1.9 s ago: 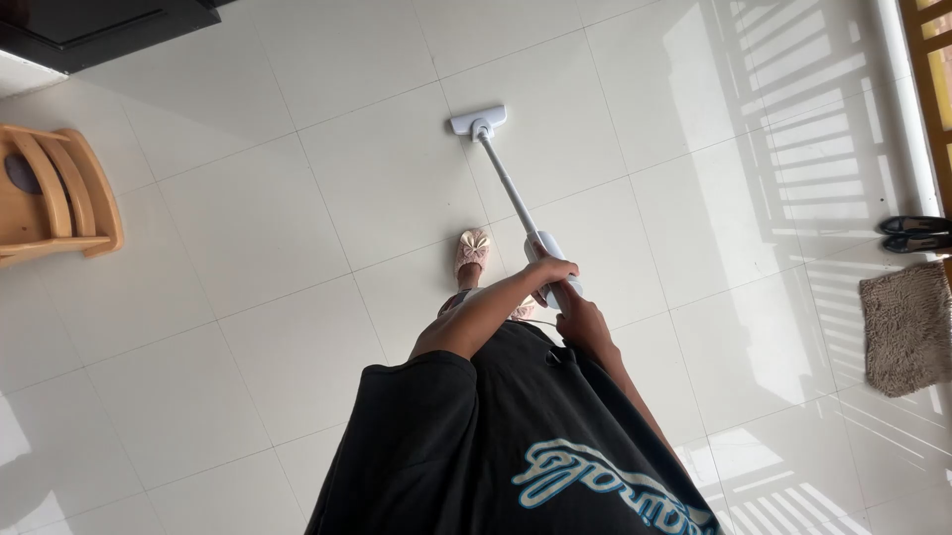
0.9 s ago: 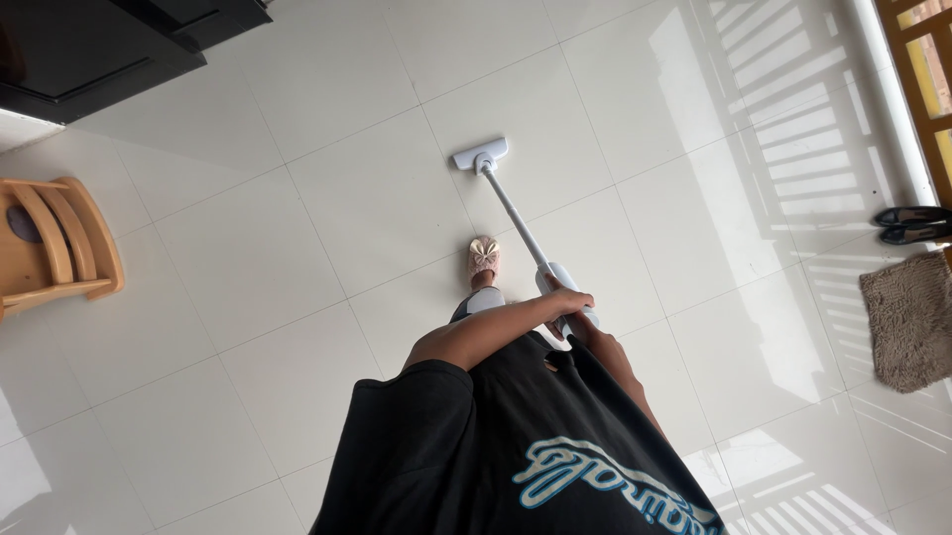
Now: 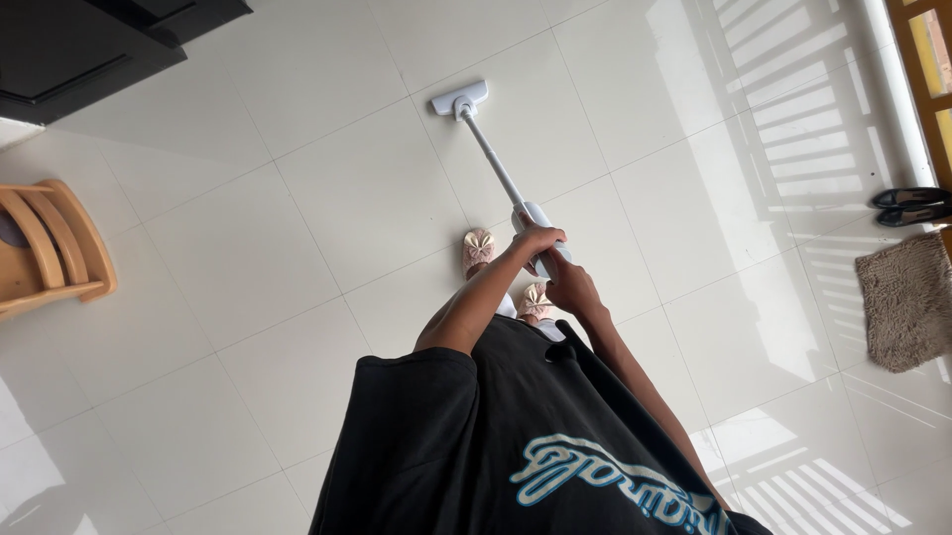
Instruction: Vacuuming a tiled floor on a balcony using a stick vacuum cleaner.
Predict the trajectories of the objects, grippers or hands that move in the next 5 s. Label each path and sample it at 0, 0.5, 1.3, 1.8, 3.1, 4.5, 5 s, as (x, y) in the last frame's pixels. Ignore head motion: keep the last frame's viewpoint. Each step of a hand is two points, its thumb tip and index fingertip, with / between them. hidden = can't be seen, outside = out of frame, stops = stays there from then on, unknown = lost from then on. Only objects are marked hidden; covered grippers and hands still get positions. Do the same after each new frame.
white stick vacuum cleaner: (509, 186) (586, 301) (567, 223) (532, 135) (644, 296) (582, 129) (650, 233)
left hand: (569, 239)/(520, 216) (662, 363)/(620, 350) (635, 291)/(602, 289) (591, 193)/(540, 176) (725, 351)/(689, 348) (644, 182)/(586, 159) (739, 300)/(663, 264)
right hand: (549, 284)/(545, 244) (655, 427)/(646, 378) (624, 332)/(614, 287) (575, 239)/(568, 198) (732, 416)/(717, 363) (632, 225)/(620, 185) (725, 349)/(712, 305)

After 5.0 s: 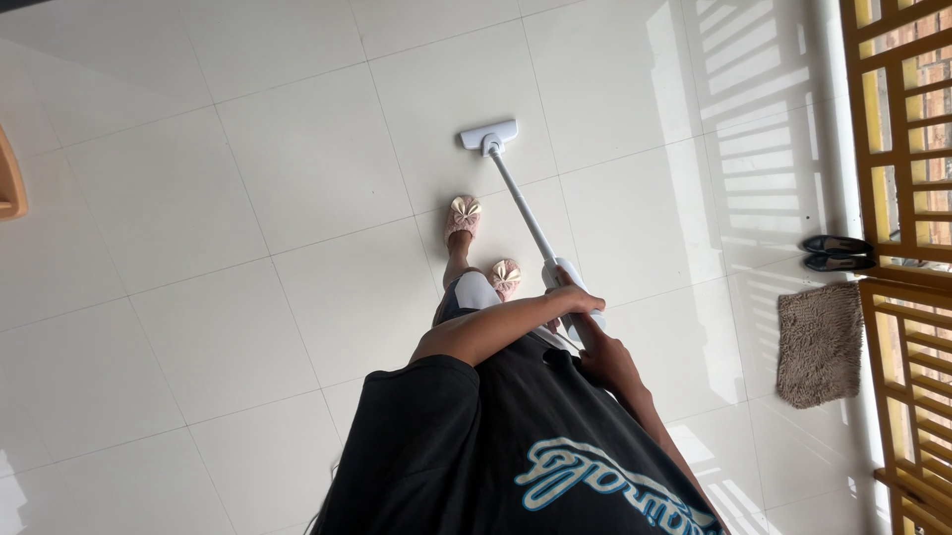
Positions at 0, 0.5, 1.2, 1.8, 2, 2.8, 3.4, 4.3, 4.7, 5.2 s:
white stick vacuum cleaner: (535, 232) (559, 265) (539, 135) (531, 79) (549, 123) (616, 252) (601, 136) (624, 117) (673, 216) (687, 218)
left hand: (608, 310)/(551, 266) (633, 352)/(606, 340) (597, 210)/(551, 182) (587, 144)/(538, 116) (610, 187)/(556, 160) (673, 334)/(622, 295) (651, 225)/(601, 199) (671, 189)/(624, 164) (734, 292)/(672, 261) (746, 302)/(687, 281)
right hand: (579, 356)/(579, 312) (605, 383)/(606, 338) (583, 242)/(578, 201) (563, 187)/(561, 146) (586, 232)/(582, 191) (657, 376)/(662, 330) (648, 247)/(642, 203) (664, 225)/(660, 183) (734, 338)/(726, 294) (756, 339)/(747, 295)

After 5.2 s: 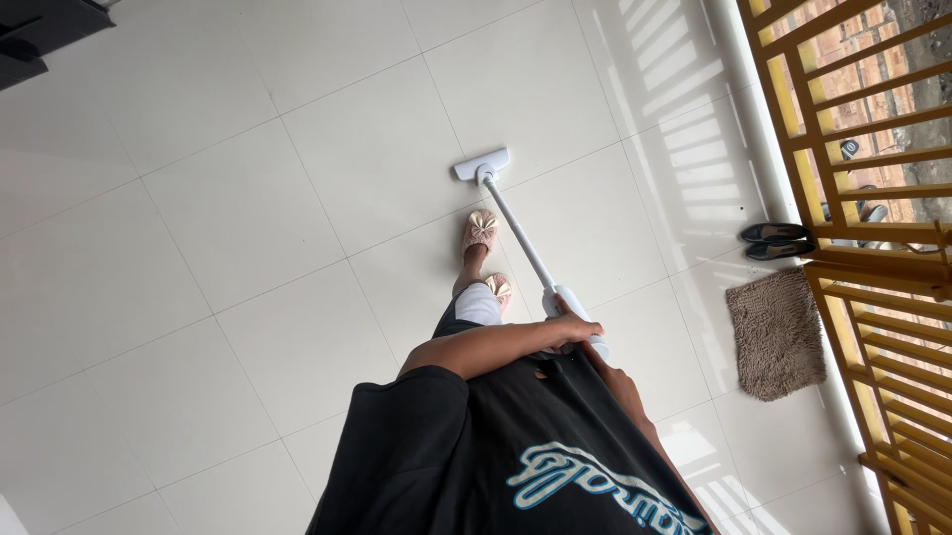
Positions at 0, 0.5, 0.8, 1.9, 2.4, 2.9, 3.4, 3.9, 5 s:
white stick vacuum cleaner: (533, 256) (500, 154) (490, 106) (592, 291) (556, 200) (530, 114) (565, 169) (628, 270) (573, 75)
left hand: (605, 330)/(562, 310) (564, 222)/(516, 197) (547, 164)/(502, 143) (656, 337)/(605, 311) (609, 259)/(559, 231) (586, 165)/(537, 141) (627, 226)/(572, 201) (708, 330)/(659, 320) (625, 133)/(574, 119)
right hand: (582, 379)/(577, 333) (544, 266)/(537, 224) (532, 210)/(520, 167) (655, 411)/(642, 363) (589, 308)/(581, 264) (569, 209)/(557, 166) (613, 274)/(603, 228) (697, 391)/(682, 338) (609, 175)/(603, 137)

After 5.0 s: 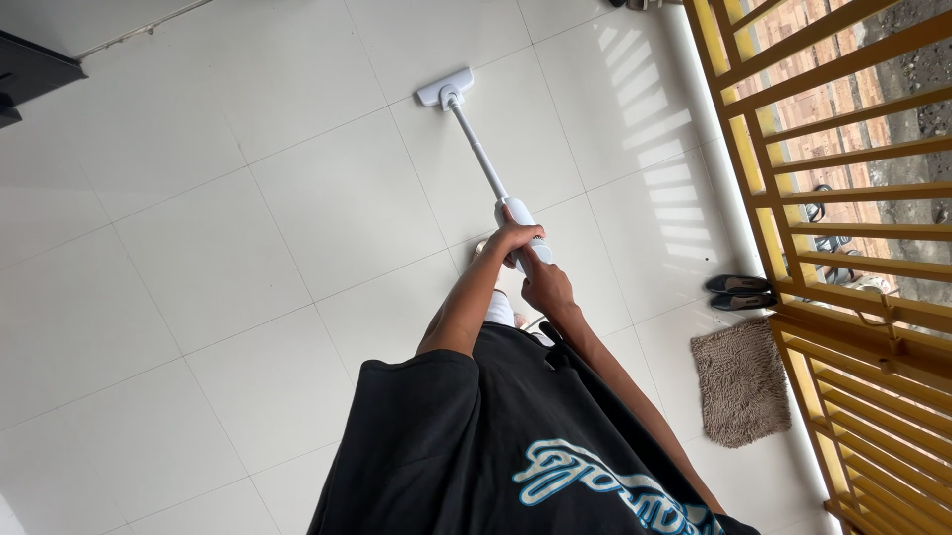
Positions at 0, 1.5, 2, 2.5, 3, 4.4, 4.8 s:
white stick vacuum cleaner: (494, 178) (568, 268) (534, 168) (560, 208) (622, 327) (568, 143) (591, 205)
left hand: (546, 234)/(504, 210) (632, 336)/(587, 313) (589, 224)/(540, 199) (619, 260)/(568, 234) (704, 393)/(642, 356) (625, 195)/(572, 178) (650, 257)/(597, 231)
right hand: (525, 281)/(521, 242) (617, 392)/(610, 346) (575, 272)/(565, 229) (609, 310)/(598, 268) (689, 442)/(676, 396) (612, 245)/(601, 202) (636, 311)/(626, 268)

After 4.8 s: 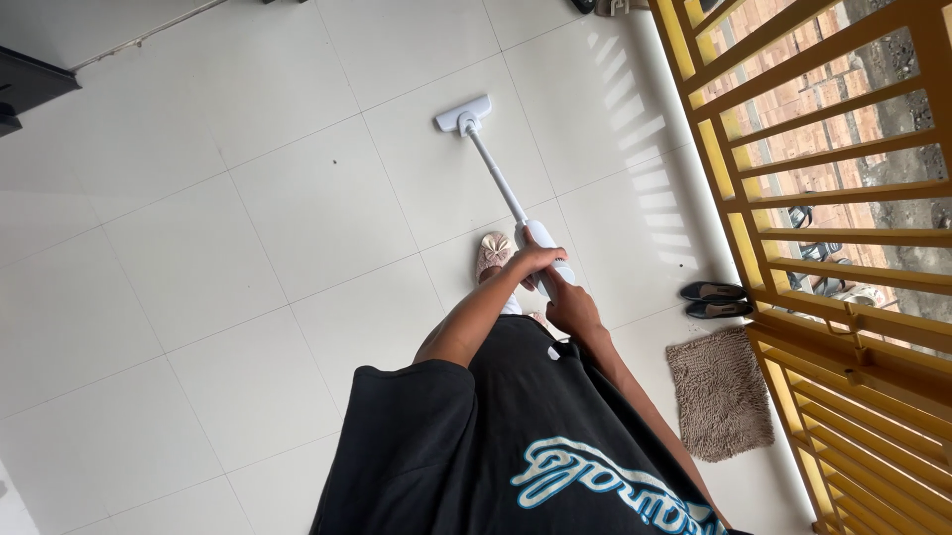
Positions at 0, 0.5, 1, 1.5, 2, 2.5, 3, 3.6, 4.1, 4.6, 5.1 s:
white stick vacuum cleaner: (512, 201) (570, 321) (578, 320) (547, 210) (528, 136) (558, 229) (579, 277) (597, 131) (596, 127) (569, 192) (486, 241)
left hand: (570, 252)/(526, 227) (637, 389)/(588, 354) (644, 402)/(591, 349) (603, 277)/(557, 244) (573, 194)/(534, 168) (604, 319)/(563, 268) (606, 377)/(573, 314) (582, 220)/(576, 163) (569, 212)/(565, 166) (521, 277)/(534, 226) (436, 314)/(464, 259)
right hand: (551, 306)/(545, 263) (617, 442)/(611, 395) (620, 445)/(618, 398) (580, 324)/(579, 282) (551, 239)/(551, 197) (563, 355)/(574, 314) (560, 402)/(581, 366) (531, 229)/(558, 211) (526, 217)/(554, 199) (487, 269)/(526, 255) (383, 290)/(430, 289)

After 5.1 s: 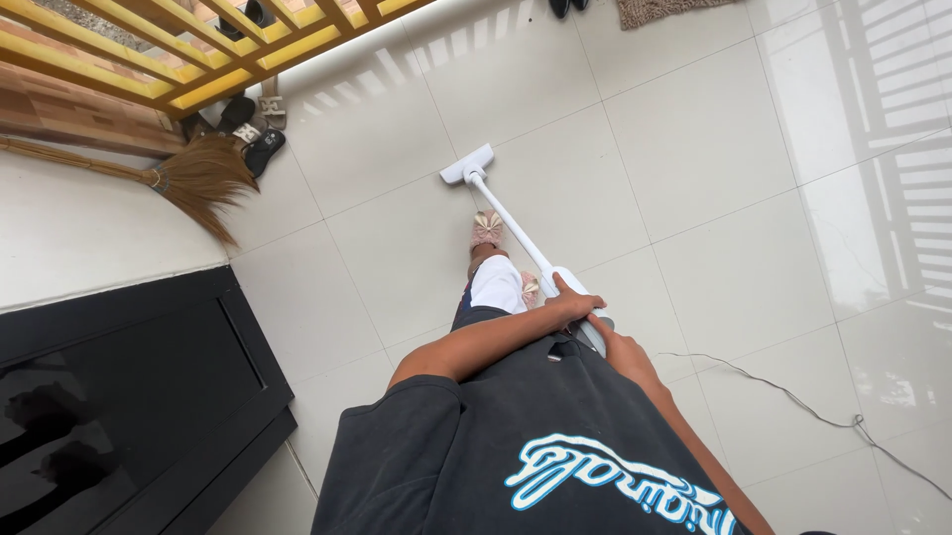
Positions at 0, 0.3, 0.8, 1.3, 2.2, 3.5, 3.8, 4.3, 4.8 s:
white stick vacuum cleaner: (535, 254) (496, 211) (429, 102) (467, 179) (535, 385) outside (557, 511) (576, 517) (546, 402)
left hand: (609, 305)/(550, 273) (564, 266)/(515, 239) (491, 161)/(448, 138) (529, 242)/(485, 214) (598, 448)/(547, 399) outside outside/(559, 522) outside/(585, 528) (601, 467)/(554, 416)
right hand: (587, 358)/(584, 311) (544, 317)/(545, 277) (467, 204)/(469, 170) (509, 291)/(509, 253) (571, 507)/(576, 458) outside outside outside (578, 497)/(576, 455)

